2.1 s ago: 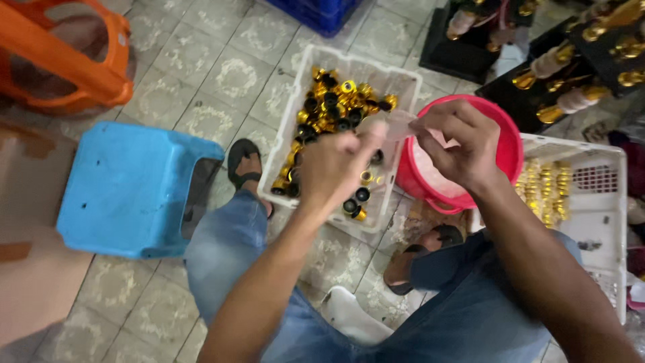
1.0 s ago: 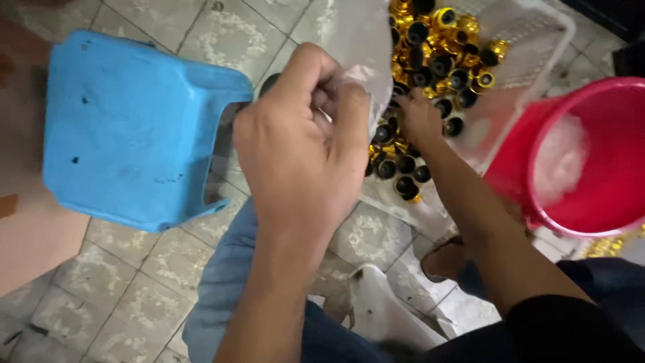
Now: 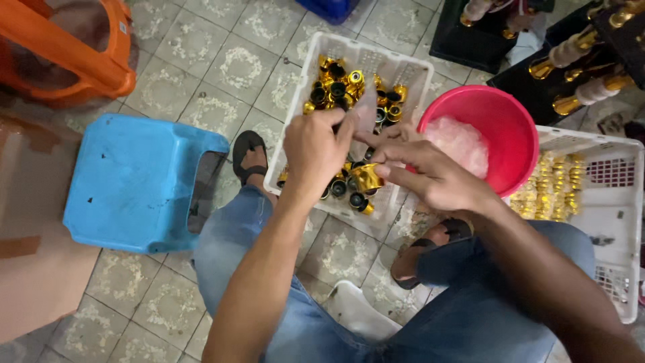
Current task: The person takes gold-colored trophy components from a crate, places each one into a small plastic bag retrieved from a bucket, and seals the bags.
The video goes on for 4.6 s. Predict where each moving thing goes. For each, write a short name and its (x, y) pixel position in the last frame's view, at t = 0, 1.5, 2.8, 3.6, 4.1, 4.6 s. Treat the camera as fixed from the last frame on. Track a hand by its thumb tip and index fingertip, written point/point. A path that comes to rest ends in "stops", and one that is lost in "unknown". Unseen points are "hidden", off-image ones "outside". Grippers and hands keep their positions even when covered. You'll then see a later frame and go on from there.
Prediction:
small clear plastic bag: (363, 113) (413, 105) (416, 127) (401, 126) stops
gold and black trophy component: (367, 176) (405, 100) (405, 128) (400, 126) stops
left hand: (358, 117)/(342, 148) (444, 171)/(430, 178) (418, 150)/(422, 106) (396, 134)/(407, 114) (397, 138)/(399, 119) (394, 127)/(394, 119)
right hand: (377, 176)/(382, 189) (414, 142)/(410, 157) (422, 127)/(429, 117) (400, 143)/(440, 112) (407, 139)/(408, 125) (396, 145)/(409, 100)

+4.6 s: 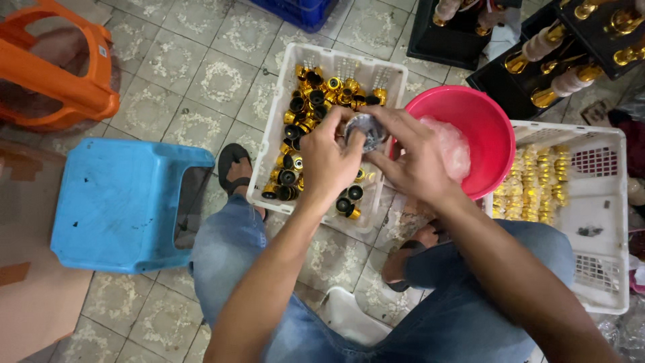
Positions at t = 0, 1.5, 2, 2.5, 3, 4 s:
small clear plastic bag: (365, 132) (359, 145) (363, 139) (363, 143) (361, 140) (602, 207)
gold and black trophy component: (365, 132) (359, 145) (363, 139) (363, 143) (361, 140) (603, 207)
left hand: (359, 136)/(359, 127) (354, 150)/(364, 135) (365, 143)/(366, 129) (360, 147)/(373, 132) (368, 147)/(374, 135) (315, 120)/(295, 128)
right hand: (360, 153)/(367, 110) (364, 159)/(356, 130) (363, 153)/(363, 125) (361, 159)/(362, 127) (362, 154)/(361, 127) (591, 212)/(607, 242)

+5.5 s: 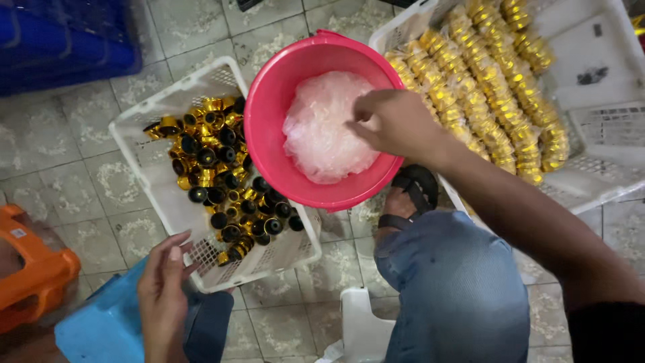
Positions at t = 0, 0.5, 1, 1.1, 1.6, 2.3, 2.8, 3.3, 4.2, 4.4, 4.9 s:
small clear plastic bag: hidden hidden (201, 230) (182, 280) (43, 362) outside (27, 298) (34, 314) (98, 261) (107, 275) (124, 299)
gold and black trophy component: hidden hidden hidden hidden hidden hidden (172, 189) (103, 280) (77, 253) (93, 271) (126, 306)
left hand: (175, 255)/(190, 243) (185, 271)/(199, 251) (189, 326)/(188, 312) (195, 359)/(174, 318) outside outside (45, 324)/(80, 322) (76, 343)/(95, 325) (196, 329)/(191, 312) outside/(33, 311) (174, 309)/(120, 280)
right hand: (348, 130)/(360, 128) (348, 128)/(348, 120) (214, 237)/(217, 225) (205, 262)/(218, 247) (223, 206)/(222, 204) (227, 167)/(228, 159) (178, 193)/(182, 187) (118, 288)/(119, 268) (137, 260)/(145, 260) (120, 302)/(145, 280) (121, 306)/(105, 265)

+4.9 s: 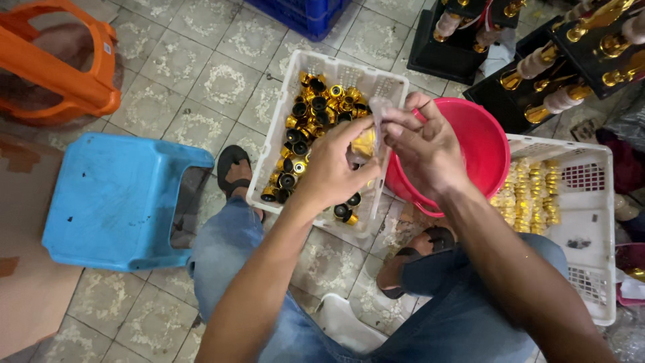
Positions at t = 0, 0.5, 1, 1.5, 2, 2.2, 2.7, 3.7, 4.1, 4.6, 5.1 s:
small clear plastic bag: (371, 136) (383, 134) (375, 129) (377, 134) (368, 128) (368, 129) (370, 137) (361, 135) (357, 141) (572, 96) (569, 243)
gold and black trophy component: (363, 141) (371, 136) (375, 129) (377, 134) (368, 128) (368, 129) (370, 137) (361, 135) (357, 141) (574, 92) (569, 243)
left hand: (378, 166)/(380, 125) (378, 162)/(385, 115) (366, 152)/(370, 112) (367, 145)/(379, 118) (362, 144)/(357, 127) (365, 142)/(362, 126) (366, 151)/(359, 137) (364, 143)/(364, 132) (358, 143)/(358, 135) (350, 125)/(344, 115) (299, 125)/(286, 133)
right hand: (390, 134)/(404, 109) (407, 129)/(417, 106) (378, 146)/(390, 134) (377, 144)/(375, 127) (371, 138)/(366, 121) (374, 137)/(368, 121) (371, 142)/(369, 130) (363, 158)/(368, 121) (365, 162)/(363, 128) (552, 115)/(591, 92) (570, 238)/(572, 248)

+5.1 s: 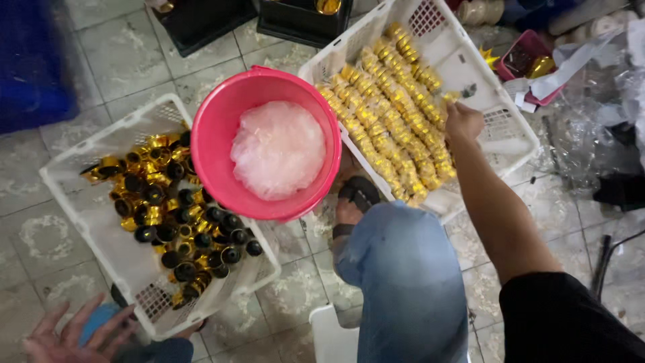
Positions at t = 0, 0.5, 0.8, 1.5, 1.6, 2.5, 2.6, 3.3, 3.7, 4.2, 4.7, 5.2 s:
small clear plastic bag: hidden hidden hidden hidden (271, 127) outside outside outside outside (0, 336) (44, 318) (71, 274)
gold and black trophy component: hidden hidden hidden hidden hidden hidden hidden hidden (160, 206) (94, 250) (94, 320) (85, 279)
left hand: (31, 334)/(69, 307) (90, 292)/(106, 267) (97, 302)/(108, 294) (89, 340)/(105, 321) (90, 344)/(101, 323) outside outside outside outside (12, 354)/outside (76, 313)/(90, 314) (137, 313)/(150, 307)
right hand: (447, 97)/(457, 101) (441, 93)/(447, 96) (439, 101)/(441, 99) (295, 134)/(303, 133) (277, 135)/(281, 134) (150, 239)/(165, 239) (151, 234)/(173, 233) (178, 209)/(152, 206) (163, 235)/(180, 207) (97, 263)/(70, 244) (106, 310)/(80, 321) (128, 250)/(158, 248)

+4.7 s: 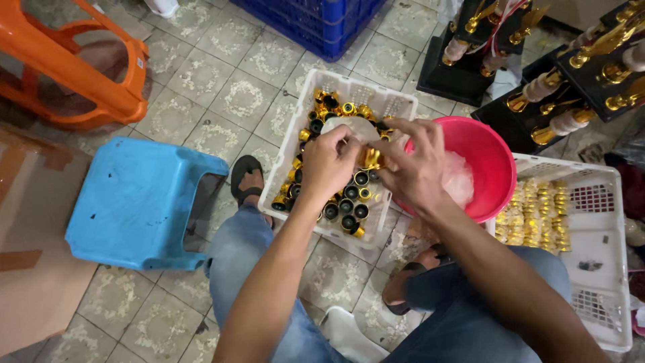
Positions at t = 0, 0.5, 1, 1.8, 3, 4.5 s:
small clear plastic bag: (353, 133) (382, 128) (380, 142) (385, 133) (389, 140) (393, 135)
gold and black trophy component: (372, 156) (382, 136) (371, 138) (387, 131) (372, 143) (391, 139)
left hand: (360, 146)/(359, 153) (413, 172)/(412, 177) (402, 152)/(391, 139) (400, 165)/(391, 132) (381, 164)/(373, 127) (390, 164)/(389, 135)
right hand: (378, 158)/(374, 150) (397, 145)/(406, 159) (384, 151)/(391, 148) (391, 143)/(386, 143) (395, 155)/(399, 153) (392, 158)/(398, 133)

